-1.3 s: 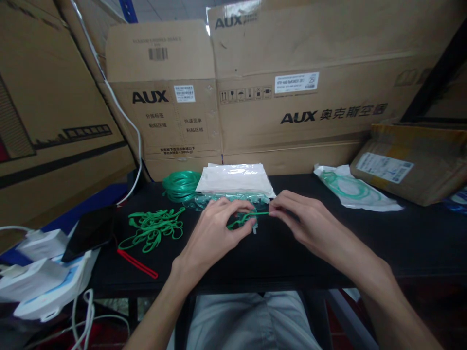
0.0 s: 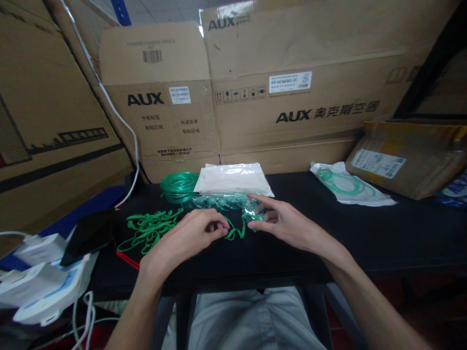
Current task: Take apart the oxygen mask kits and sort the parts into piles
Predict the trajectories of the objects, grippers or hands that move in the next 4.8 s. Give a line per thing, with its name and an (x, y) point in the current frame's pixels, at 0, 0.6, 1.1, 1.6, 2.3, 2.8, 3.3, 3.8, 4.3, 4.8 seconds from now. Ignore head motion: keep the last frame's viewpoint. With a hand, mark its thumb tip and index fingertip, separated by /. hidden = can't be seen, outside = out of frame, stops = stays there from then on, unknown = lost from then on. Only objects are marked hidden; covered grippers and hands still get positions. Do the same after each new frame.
clear oxygen mask with green strap: (255, 211) (258, 211) (257, 213) (262, 207) (259, 199) (256, 200) (252, 201) (251, 201) (249, 204) (249, 205)
left hand: (228, 230)/(230, 232) (228, 229)/(229, 234) (227, 239)/(229, 236) (232, 227)/(229, 230) (233, 197)/(232, 193) (235, 197)/(233, 194) (235, 197)/(231, 193) (240, 202)/(237, 202) (240, 200)/(241, 199) (244, 204)/(245, 205)
right hand: (249, 225)/(246, 196) (253, 224)/(249, 198) (253, 226)/(249, 199) (259, 219)/(254, 194) (254, 221)/(256, 195) (249, 216)/(250, 191) (245, 221)/(248, 197) (239, 223)/(249, 198) (258, 194)/(250, 194) (250, 201)/(250, 204)

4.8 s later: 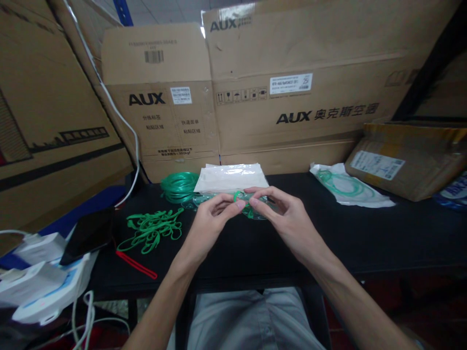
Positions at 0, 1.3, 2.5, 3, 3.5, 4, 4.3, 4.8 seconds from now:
clear oxygen mask with green strap: (250, 205) (242, 215) (247, 201) (266, 187) (263, 187) (268, 187) (280, 183) (332, 229)
coil of green oxygen tubing: hidden hidden hidden (180, 183) (183, 180) (164, 146) (182, 139) (255, 237)
left hand: (245, 204)/(246, 205) (246, 217)/(247, 203) (241, 213)/(238, 201) (185, 188)/(188, 181) (181, 176)/(180, 181) (154, 136)/(154, 142) (170, 122)/(170, 133) (235, 211)/(233, 220)
right hand: (251, 201)/(251, 204) (257, 204)/(255, 206) (248, 208)/(245, 191) (265, 184)/(261, 177) (263, 185)/(260, 180) (266, 181)/(260, 178) (287, 170)/(277, 175) (321, 208)/(308, 208)

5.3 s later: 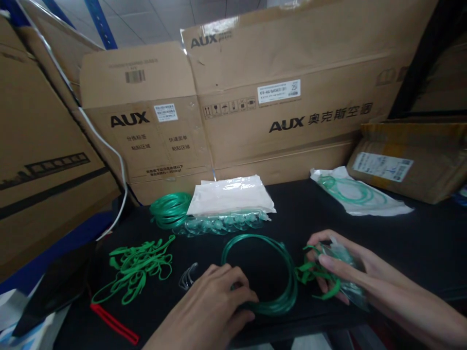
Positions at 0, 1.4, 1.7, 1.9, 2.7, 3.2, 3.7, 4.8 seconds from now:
clear oxygen mask with green strap: (341, 270) hidden hidden (300, 241) (279, 234) (273, 240) (271, 243) (273, 245)
coil of green oxygen tubing: (259, 275) (271, 297) (273, 285) (261, 282) (244, 274) (248, 276) (246, 280) (251, 284)
left hand: (252, 324)/(263, 310) (283, 253)/(288, 254) (244, 242)/(248, 237) (226, 242)/(229, 243) (225, 233)/(232, 231) (235, 236)/(242, 235) (239, 239)/(244, 241) (237, 240)/(247, 244)

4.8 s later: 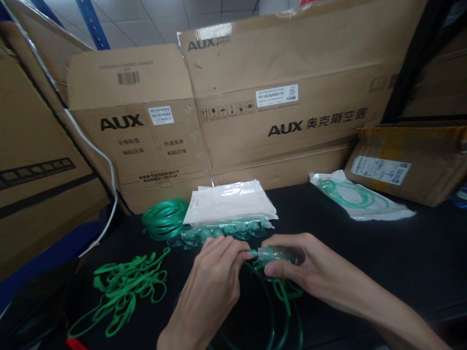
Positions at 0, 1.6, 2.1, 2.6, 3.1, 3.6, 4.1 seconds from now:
clear oxygen mask with green strap: (281, 259) (291, 280) (288, 271) (271, 225) (250, 209) (264, 225) (240, 217)
coil of green oxygen tubing: (259, 306) (249, 313) (244, 306) (274, 286) (273, 259) (278, 245) (269, 244)
left hand: (241, 253)/(252, 257) (214, 269)/(219, 265) (226, 261)/(231, 248) (245, 300)/(251, 285) (250, 255)/(245, 240) (256, 262)/(260, 243) (252, 252)/(253, 245)

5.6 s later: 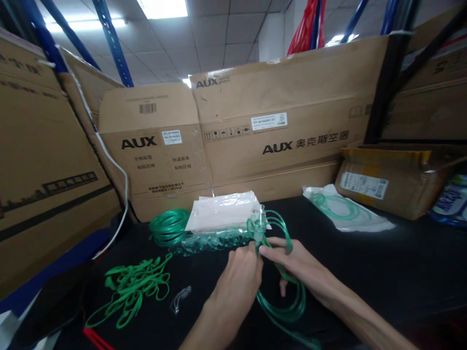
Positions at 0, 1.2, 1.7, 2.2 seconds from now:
clear oxygen mask with green strap: (258, 227) (302, 223) (325, 217) (328, 229)
coil of green oxygen tubing: (279, 272) (286, 263) (309, 257) (321, 270)
left hand: (258, 256)/(265, 261) (259, 233)/(264, 231) (273, 235)/(269, 229) (263, 209)/(251, 202)
right hand: (259, 247)/(253, 243) (283, 230)/(280, 232) (304, 226)/(301, 228) (311, 238)/(311, 252)

